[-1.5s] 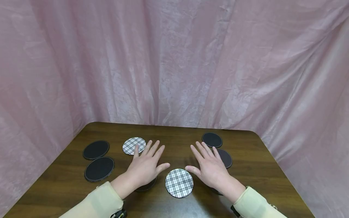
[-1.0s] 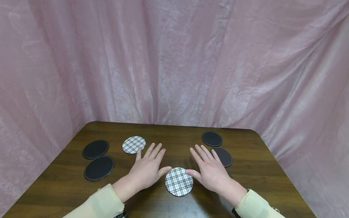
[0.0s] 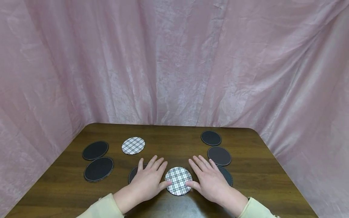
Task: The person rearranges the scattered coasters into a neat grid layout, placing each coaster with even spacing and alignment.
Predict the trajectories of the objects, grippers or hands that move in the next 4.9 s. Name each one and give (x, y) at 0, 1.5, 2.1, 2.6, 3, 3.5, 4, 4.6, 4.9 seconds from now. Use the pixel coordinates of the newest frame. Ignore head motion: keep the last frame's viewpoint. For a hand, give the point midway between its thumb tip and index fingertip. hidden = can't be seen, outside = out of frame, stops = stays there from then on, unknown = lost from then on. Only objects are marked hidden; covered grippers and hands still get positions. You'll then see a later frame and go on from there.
white plaid coaster: (179, 181) (179, 181) (179, 181) (178, 180) (178, 180) (179, 177) (179, 173) (179, 164) (179, 160)
left hand: (168, 172) (166, 180) (167, 180) (166, 181) (166, 182) (167, 180) (168, 174) (168, 166) (168, 162)
right hand: (186, 170) (187, 179) (186, 181) (186, 181) (185, 181) (186, 180) (186, 174) (186, 165) (185, 161)

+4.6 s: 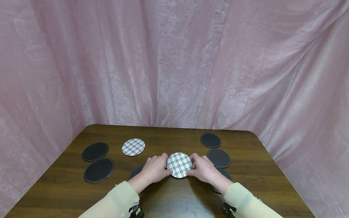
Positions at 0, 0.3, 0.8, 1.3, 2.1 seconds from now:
white plaid coaster: (179, 165) (179, 161) (179, 156) stops
left hand: (168, 167) (169, 163) (170, 159) stops
right hand: (186, 166) (186, 162) (185, 156) stops

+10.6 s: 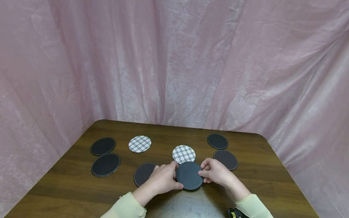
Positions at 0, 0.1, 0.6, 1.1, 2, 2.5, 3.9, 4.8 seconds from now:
dark green coaster: (190, 176) (189, 176) (187, 178) (185, 178) (184, 177) (183, 177) (183, 172) (183, 172)
left hand: (179, 178) (179, 179) (176, 180) (175, 179) (173, 178) (173, 178) (173, 173) (176, 168)
right hand: (198, 171) (197, 172) (195, 173) (194, 173) (192, 173) (192, 173) (191, 169) (208, 167)

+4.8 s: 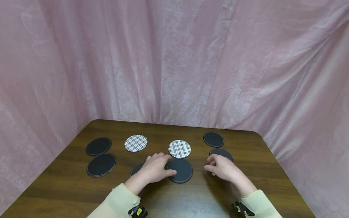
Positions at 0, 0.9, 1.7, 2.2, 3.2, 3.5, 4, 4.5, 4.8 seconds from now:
left hand: (172, 166) (191, 158) (206, 156) stops
right hand: (204, 165) (227, 156) (228, 157) (226, 156) (226, 157) (226, 159) (228, 159) (228, 157) (227, 156)

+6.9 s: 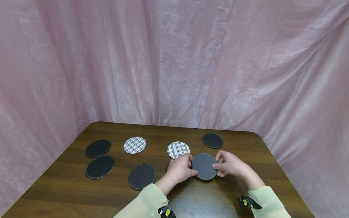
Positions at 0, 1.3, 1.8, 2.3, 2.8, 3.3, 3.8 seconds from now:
dark brown coaster: (204, 167) (206, 172) stops

